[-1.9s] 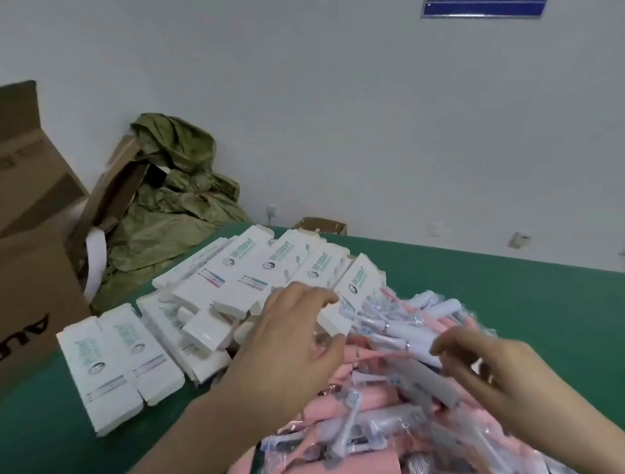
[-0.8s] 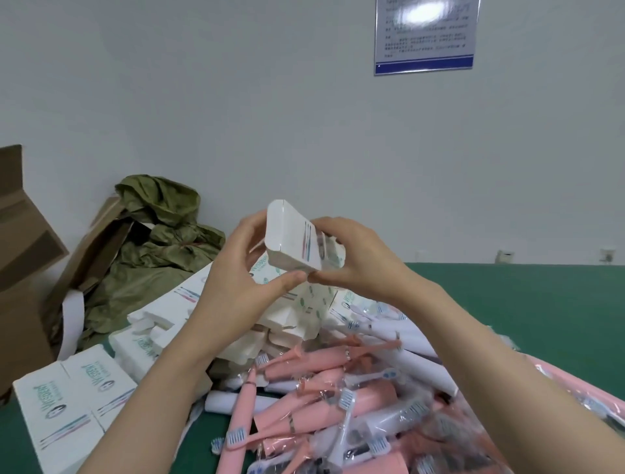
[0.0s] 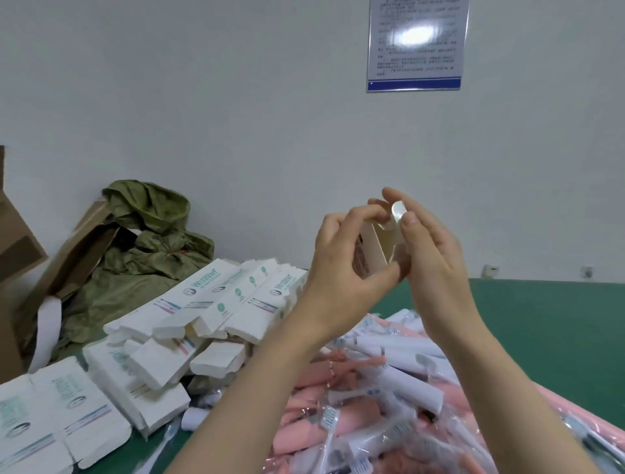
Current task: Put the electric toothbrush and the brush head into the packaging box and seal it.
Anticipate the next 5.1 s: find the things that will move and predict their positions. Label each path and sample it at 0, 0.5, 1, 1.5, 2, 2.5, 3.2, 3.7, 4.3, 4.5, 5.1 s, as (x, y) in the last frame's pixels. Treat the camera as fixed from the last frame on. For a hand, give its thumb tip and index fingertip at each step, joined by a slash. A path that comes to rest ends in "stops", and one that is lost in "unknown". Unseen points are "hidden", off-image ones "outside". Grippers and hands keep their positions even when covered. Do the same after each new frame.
white Wisdent toothbrush box: (376, 249) (371, 264) (368, 259) (287, 286) (336, 268) (296, 321) (272, 364) (254, 392) (243, 398) (240, 396) (225, 408)
white electric toothbrush: (393, 347) (393, 347) (393, 347) (393, 347) (393, 347) (393, 347) (393, 347) (404, 354) (413, 305) (387, 307) (328, 312)
left hand: (410, 257)/(402, 214) (399, 285)/(386, 229) (389, 270)/(387, 236) (249, 279)/(229, 249) (304, 317)/(274, 264) (354, 323)/(360, 266) (356, 357)/(334, 311) (333, 348)/(322, 311) (325, 348)/(316, 310) (319, 350)/(308, 312) (309, 358)/(288, 314)
right hand: (399, 213)/(376, 192) (398, 240)/(376, 209) (377, 249)/(379, 205) (349, 281)/(336, 298) (395, 252)/(399, 244) (375, 254)/(359, 271) (342, 287)/(326, 298) (412, 365)/(414, 355) (405, 297)/(398, 294) (382, 303)/(368, 297) (341, 309)/(349, 284)

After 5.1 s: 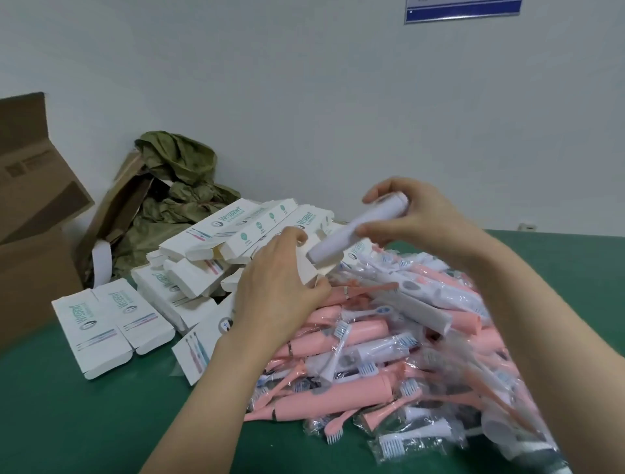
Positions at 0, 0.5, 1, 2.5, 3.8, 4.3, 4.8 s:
wrapped white brush head: (335, 350) (335, 350) (338, 346) (311, 264) hidden hidden hidden
wrapped white brush head: (384, 347) (384, 347) (384, 347) (384, 347) (329, 261) (326, 252) hidden
left hand: (324, 277)/(306, 238) (317, 269)/(296, 228) (315, 271)/(294, 231) (327, 288)/(307, 236) (334, 288)/(310, 234) (343, 292)/(311, 229) (330, 282)/(306, 223)
right hand: (356, 231)/(365, 209) (342, 242)/(337, 252) (336, 323)/(331, 327) (305, 259)/(307, 273) (346, 261)/(337, 261) (328, 254)/(325, 233) (328, 271)/(297, 269)

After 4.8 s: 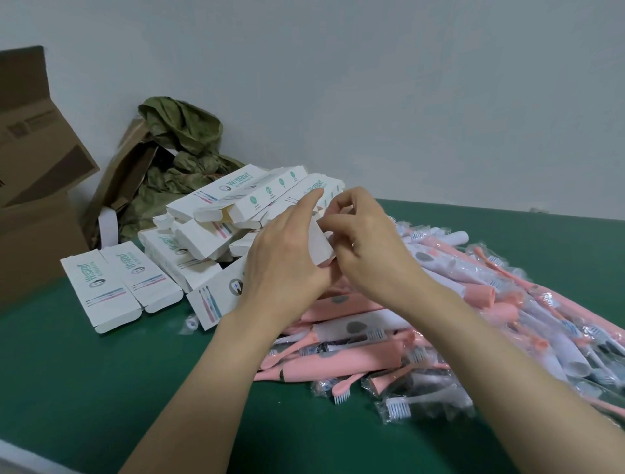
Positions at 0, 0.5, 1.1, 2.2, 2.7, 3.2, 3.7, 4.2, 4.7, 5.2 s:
white Wisdent toothbrush box: (259, 274) (273, 259) (267, 265) (387, 170) (456, 191) (454, 218) (452, 222) (467, 209) (511, 173) (511, 173)
white Wisdent toothbrush box: (299, 198) (299, 198) (299, 198) (299, 198) (299, 198) (299, 198) (299, 198) (299, 198) (339, 204) (376, 166)
left hand: (341, 246)/(319, 185) (360, 263)/(333, 181) (350, 267)/(318, 208) (402, 220)/(401, 133) (359, 266)/(359, 261) (355, 270)/(362, 260) (356, 266)/(364, 254) (306, 225)/(285, 191) (350, 225)/(329, 197) (375, 200)/(379, 127)
right hand: (339, 235)/(307, 232) (351, 212)/(338, 215) (334, 217)/(321, 208) (430, 211)/(419, 154) (465, 201)/(493, 202) (480, 241)/(492, 239) (488, 243)/(497, 244) (404, 209)/(401, 196) (378, 226)/(372, 207) (375, 178)/(390, 175)

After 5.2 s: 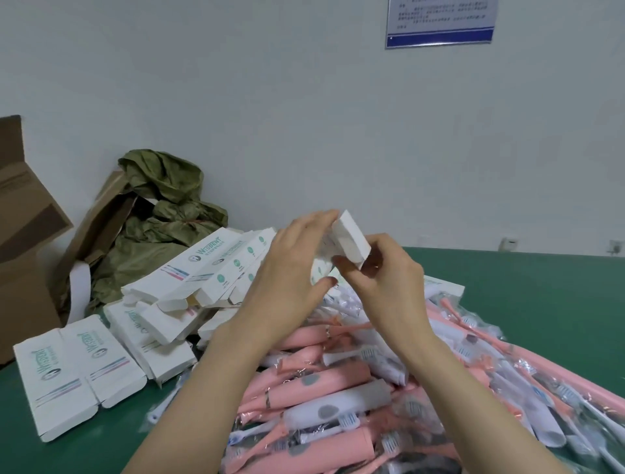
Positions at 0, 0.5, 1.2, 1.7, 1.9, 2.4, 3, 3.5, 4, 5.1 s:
white Wisdent toothbrush box: (337, 244) (313, 253) (312, 255) (316, 253) (313, 257) (303, 263) (288, 300) (279, 331) (262, 341) (243, 364)
left hand: (339, 276)/(336, 210) (376, 252)/(365, 198) (376, 271)/(360, 205) (361, 252)/(347, 211) (349, 257)/(341, 214) (287, 287)/(252, 232) (352, 293)/(315, 223) (342, 291)/(331, 296) (340, 311)/(330, 274) (317, 320)/(309, 290)
right hand: (336, 256)/(350, 252) (381, 212)/(357, 193) (386, 215)/(372, 182) (370, 229)/(372, 193) (350, 240)/(365, 191) (371, 243)/(357, 258) (352, 242)/(348, 257) (345, 261)/(329, 274) (364, 265)/(351, 280) (406, 337)/(439, 339)

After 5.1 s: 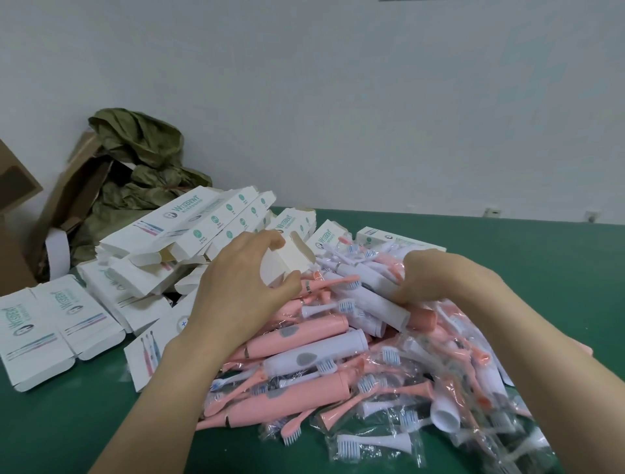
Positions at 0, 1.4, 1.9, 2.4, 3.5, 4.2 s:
white Wisdent toothbrush box: (215, 313) (206, 309) (200, 313) stops
white electric toothbrush: (379, 279) (290, 247) hidden hidden hidden hidden
wrapped white brush head: hidden hidden (360, 240) (363, 211) (285, 239) hidden
left hand: (294, 273)/(286, 244) (298, 263)/(275, 228) (291, 270)/(269, 232) (298, 274)/(273, 235) (293, 276)/(272, 228) (286, 288)/(270, 231)
right hand: (383, 292)/(415, 292) (297, 232)/(306, 219) (359, 241)/(350, 230) (368, 208)/(367, 210) (283, 236)/(277, 236) (278, 265)/(258, 265)

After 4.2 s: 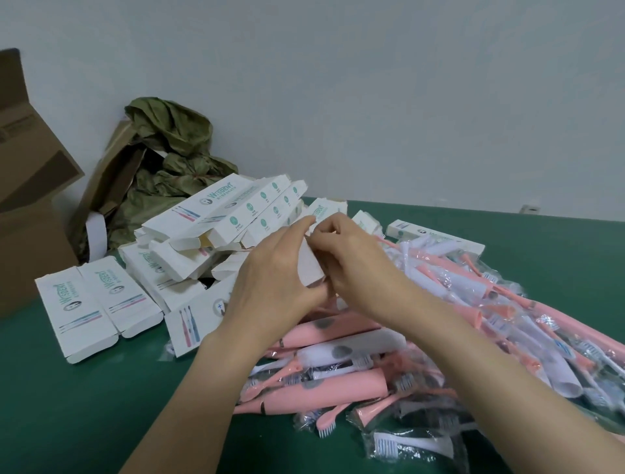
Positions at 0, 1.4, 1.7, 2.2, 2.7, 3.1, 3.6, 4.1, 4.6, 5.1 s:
white Wisdent toothbrush box: (239, 296) (244, 299) (248, 294) (243, 291) (237, 290) (242, 291) (261, 290) (246, 292) (252, 292) (247, 290)
wrapped white brush head: hidden (399, 212) (349, 248) (324, 224) (300, 228) hidden hidden hidden hidden hidden
left hand: (327, 279)/(311, 220) (339, 277)/(318, 223) (337, 272)/(317, 218) (327, 255)/(300, 202) (322, 256)/(295, 203) (328, 259)/(300, 205) (343, 279)/(324, 226) (335, 256)/(310, 215) (320, 265)/(307, 222) (304, 254)/(303, 217)
right hand: (319, 255)/(298, 254) (384, 205)/(378, 215) (341, 242)/(341, 254) (336, 224)/(324, 195) (308, 222)/(298, 207) (301, 225)/(296, 250) (338, 219)/(330, 239) (325, 236)/(300, 238) (332, 234)/(307, 228) (315, 249)/(304, 216)

